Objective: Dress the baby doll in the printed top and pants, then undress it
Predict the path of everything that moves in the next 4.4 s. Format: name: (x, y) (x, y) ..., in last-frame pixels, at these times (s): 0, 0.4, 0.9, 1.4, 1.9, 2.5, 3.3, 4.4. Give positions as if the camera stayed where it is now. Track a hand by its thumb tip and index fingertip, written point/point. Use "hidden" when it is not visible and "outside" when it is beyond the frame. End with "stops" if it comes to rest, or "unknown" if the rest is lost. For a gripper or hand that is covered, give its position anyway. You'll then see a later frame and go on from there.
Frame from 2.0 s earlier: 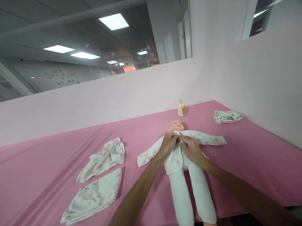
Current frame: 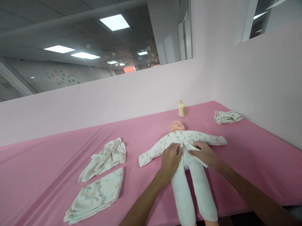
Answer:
left hand: (181, 148)/(182, 149) (182, 148)/(183, 152) (180, 151)/(183, 153) (182, 151)/(185, 154) (182, 148)/(183, 155) (181, 146)/(182, 154) (180, 149)/(183, 152) (163, 140)/(165, 142)
right hand: (190, 151)/(195, 153) (189, 149)/(188, 152) (187, 153)/(184, 152) (189, 155)/(183, 149) (188, 156)/(184, 149) (188, 157)/(182, 153) (189, 158)/(184, 155) (196, 132)/(195, 138)

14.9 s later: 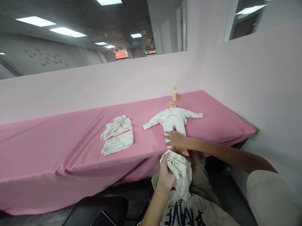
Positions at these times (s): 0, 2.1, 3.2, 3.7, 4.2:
printed baby pants: (180, 173) (175, 155) (183, 159) (175, 153) (174, 157)
left hand: (172, 152)/(173, 150) (171, 146)/(162, 142) (178, 140)/(174, 132) (159, 133)/(156, 133) (166, 140)/(165, 139)
right hand: (176, 145)/(167, 147) (171, 137)/(170, 135) (172, 139)/(170, 134) (184, 149)/(184, 149) (180, 161)/(182, 161)

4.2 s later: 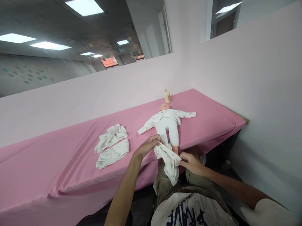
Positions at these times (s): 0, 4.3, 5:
printed baby pants: (170, 160) hidden (179, 152)

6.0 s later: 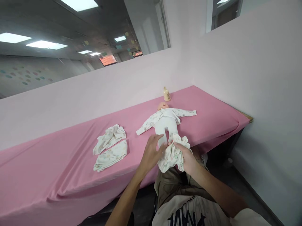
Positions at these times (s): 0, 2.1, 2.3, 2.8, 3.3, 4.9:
printed baby pants: hidden (176, 157) (177, 157) (177, 156) (182, 153) (179, 150)
left hand: (167, 144)/(167, 139) (177, 128)/(166, 122) (177, 125)/(166, 121) (177, 123)/(170, 122) (181, 127)/(168, 121) (181, 139)/(181, 144)

